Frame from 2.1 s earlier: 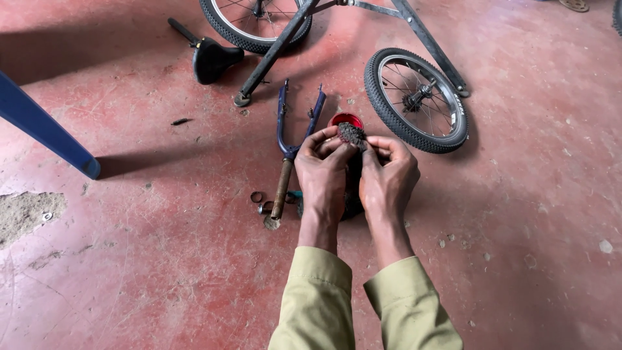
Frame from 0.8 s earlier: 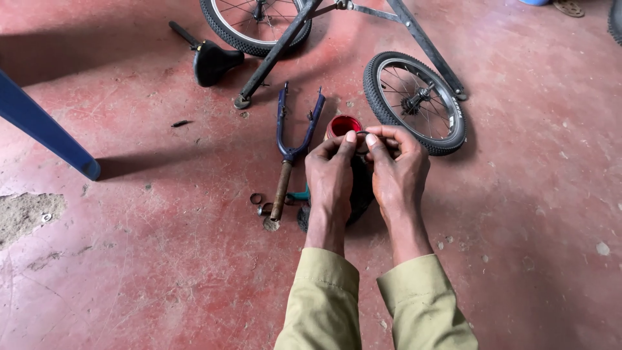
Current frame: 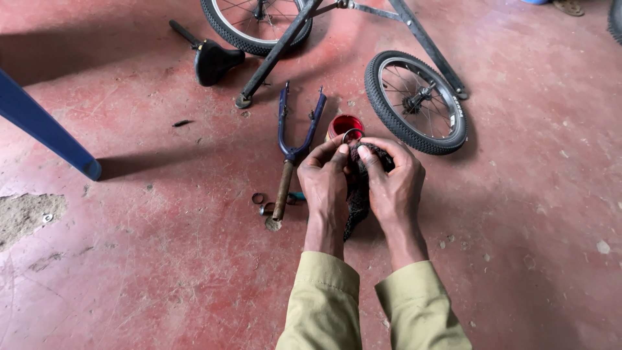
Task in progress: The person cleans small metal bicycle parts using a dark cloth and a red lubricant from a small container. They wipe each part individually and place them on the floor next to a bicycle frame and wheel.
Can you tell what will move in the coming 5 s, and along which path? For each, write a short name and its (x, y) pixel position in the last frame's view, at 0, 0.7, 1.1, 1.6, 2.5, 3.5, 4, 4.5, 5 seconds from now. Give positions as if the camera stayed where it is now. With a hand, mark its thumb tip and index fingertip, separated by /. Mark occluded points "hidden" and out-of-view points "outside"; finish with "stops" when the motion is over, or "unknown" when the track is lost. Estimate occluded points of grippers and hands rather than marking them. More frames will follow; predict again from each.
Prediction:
dark fuzzy cloth: (359, 190) (361, 202) (365, 194) (361, 199) (360, 206) (370, 201) (360, 195) stops
dark metal headset ring: (353, 138) (357, 148) (361, 149) (352, 155) (356, 157) (355, 161) (349, 151) (336, 157) (333, 159)
left hand: (349, 144)/(346, 136) (355, 150)/(358, 139) (355, 154)/(363, 143) (346, 160)/(357, 152) (357, 157)/(359, 152) (349, 165)/(350, 153) (345, 149)/(346, 145) (328, 149)/(336, 149) (327, 151)/(331, 151)
right hand: (358, 146)/(360, 137) (367, 152)/(364, 142) (372, 149)/(374, 143) (358, 160)/(357, 147) (363, 157)/(364, 148) (364, 156)/(369, 144) (353, 155)/(355, 150) (344, 159)/(345, 153) (337, 168)/(343, 153)

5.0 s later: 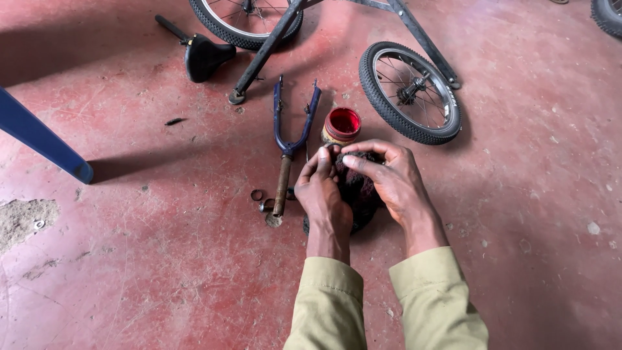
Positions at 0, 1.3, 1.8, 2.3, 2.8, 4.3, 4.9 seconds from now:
dark fuzzy cloth: (360, 190) (346, 191) (364, 193) (393, 234) (417, 248) (373, 234) (362, 221)
dark metal headset ring: (333, 152) (347, 200) (381, 155) (381, 159) (330, 203) (338, 194) hidden
left hand: (327, 144)/(331, 144) (347, 192)/(345, 191) (366, 196)/(364, 185) (413, 249)/(420, 235) (367, 243)/(365, 241) (339, 200)/(336, 201) (345, 172)/(343, 161)
right hand: (339, 161)/(343, 146) (344, 198)/(341, 201) (382, 156)/(375, 157) (374, 158)/(368, 154) (328, 199)/(330, 198) (357, 174)/(353, 173) (366, 165)/(364, 161)

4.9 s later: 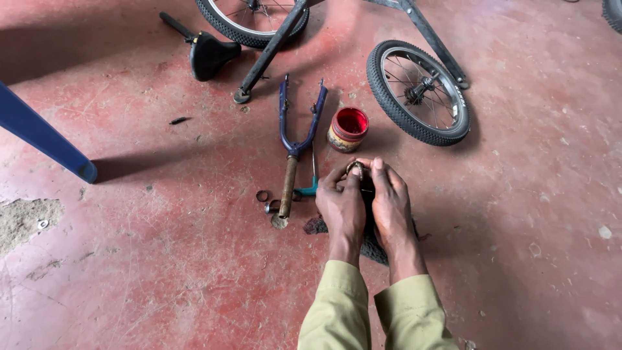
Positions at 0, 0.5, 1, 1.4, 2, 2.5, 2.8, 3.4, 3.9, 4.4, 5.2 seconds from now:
dark fuzzy cloth: (370, 224) (386, 230) (394, 193) (390, 195) (386, 214) (382, 192) (346, 175) (367, 173) (346, 176) (352, 160) (353, 161)
silver ball bearing ring: (356, 170) (378, 171) hidden hidden hidden hidden (358, 159) (350, 160) (344, 162) (357, 148) (350, 147)
greasy ball bearing ring: (358, 174) (379, 174) (395, 168) (410, 163) (433, 155) (414, 161) (391, 160) (404, 157) (380, 168) (392, 155) (408, 157)
left hand: (353, 174)/(351, 162) (383, 194)/(373, 147) (391, 181)/(370, 144) (340, 134)/(349, 130) (353, 175)/(357, 165) (378, 148)/(378, 143) (352, 155)/(361, 153) (376, 152)/(364, 143) (337, 156)/(331, 143) (347, 134)/(348, 128) (335, 130)/(346, 138)
right hand: (375, 166)/(373, 162) (384, 163)/(380, 154) (423, 154)/(425, 143) (433, 150)/(432, 141) (439, 127)/(443, 116) (386, 161)/(383, 147) (365, 150)/(358, 140) (373, 144)/(377, 137) (334, 162)/(342, 146) (358, 151)/(365, 124) (370, 143)/(383, 129)

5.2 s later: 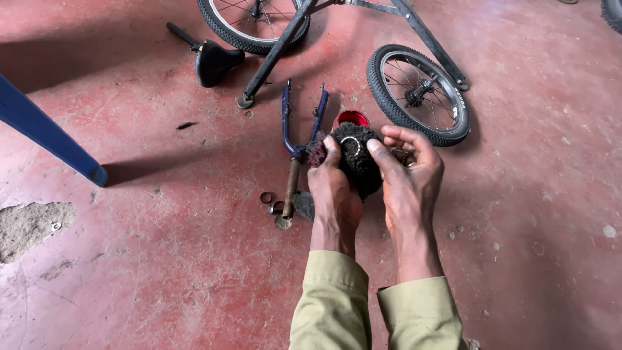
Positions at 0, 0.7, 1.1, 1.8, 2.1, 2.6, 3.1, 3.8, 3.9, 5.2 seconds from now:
dark fuzzy cloth: (354, 160) (355, 153) (361, 153) (355, 147) (358, 151) (347, 149) (365, 163) (369, 184) (372, 180) (362, 148)
silver ball bearing ring: (350, 147) (361, 143) (356, 148) hidden hidden hidden hidden (373, 145) (372, 143) (367, 147)
greasy ball bearing ring: (406, 156) hidden hidden (394, 172) hidden hidden hidden hidden hidden hidden
left hand: (336, 131)/(346, 139) (330, 143)/(342, 136) (353, 138)/(351, 141) (348, 119)/(342, 129) (360, 130)/(352, 142) (357, 130)/(347, 146) (369, 135)/(352, 146) (363, 131)/(363, 146) (369, 131)/(366, 143) (373, 127)/(364, 126)
right hand: (369, 143)/(382, 130) (366, 141)/(376, 133) (404, 142)/(410, 135) (352, 157)/(371, 140) (366, 144)/(398, 123) (356, 169)/(351, 160) (388, 148)/(392, 141) (365, 154)/(366, 139) (374, 153)/(376, 136) (382, 150)/(412, 101)

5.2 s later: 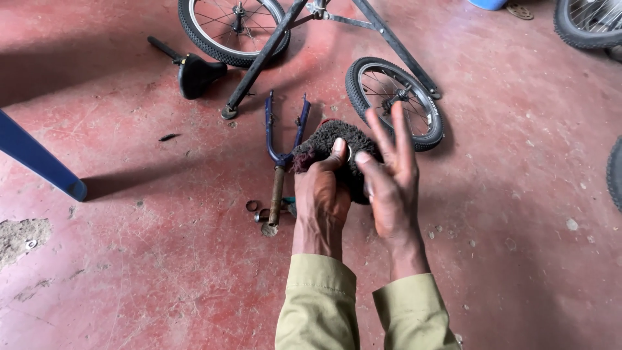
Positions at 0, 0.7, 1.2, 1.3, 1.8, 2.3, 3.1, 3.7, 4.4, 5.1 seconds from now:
dark fuzzy cloth: (340, 154) (346, 167) (331, 160) (336, 159) (348, 171) (341, 156) (345, 159) (337, 159) (339, 172) (347, 171)
silver ball bearing ring: (344, 153) hidden hidden hidden (343, 153) (347, 151) (354, 147) (350, 153) (353, 149) (356, 145)
left hand: (349, 134)/(341, 133) (350, 130)/(342, 134) (336, 130)/(329, 134) (347, 128)/(341, 130) (356, 127)/(340, 139) (353, 136)/(344, 137) (335, 124)/(337, 135) (348, 120)/(323, 146) (336, 129)/(328, 146) (362, 134)/(355, 138)
right hand: (358, 155)/(383, 109) (354, 143)/(363, 138) (328, 163)/(338, 149) (339, 154)/(350, 144) (356, 142)/(358, 141) (347, 153)/(360, 136) (356, 143)/(363, 129) (348, 156)/(350, 137) (345, 147)/(349, 155) (361, 142)/(356, 142)

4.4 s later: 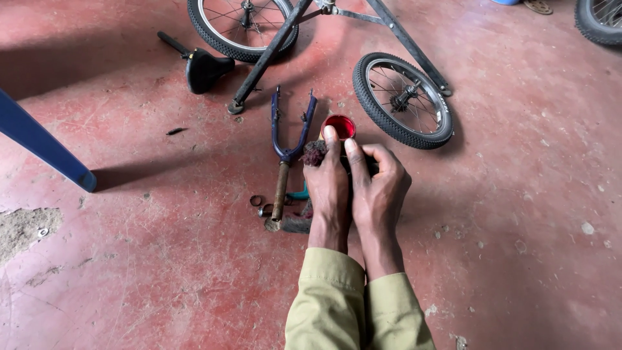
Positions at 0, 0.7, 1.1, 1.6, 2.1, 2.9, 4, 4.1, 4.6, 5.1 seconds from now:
dark fuzzy cloth: (342, 167) (349, 166) (352, 161) (352, 160) (353, 156) (348, 155) (346, 146) (352, 152) (348, 150) (359, 168)
silver ball bearing ring: (356, 144) (359, 140) (358, 144) (363, 151) (373, 142) (362, 144) (350, 133) (346, 132) (353, 140) (361, 148)
left hand: (339, 123)/(331, 140) (365, 128)/(359, 133) (355, 126)/(356, 131) (340, 121)/(351, 127) (335, 123)/(351, 125) (358, 133)/(349, 129) (349, 117)/(336, 128) (346, 117)/(331, 123) (359, 121)/(343, 119) (359, 133)/(346, 139)
right hand: (348, 142)/(352, 150) (364, 136)/(359, 137) (363, 135)/(365, 128) (359, 140)/(360, 135) (364, 154)/(373, 140) (371, 142)/(369, 122) (366, 163)/(367, 146) (378, 153)/(377, 147) (369, 136)/(374, 127) (407, 166)/(419, 169)

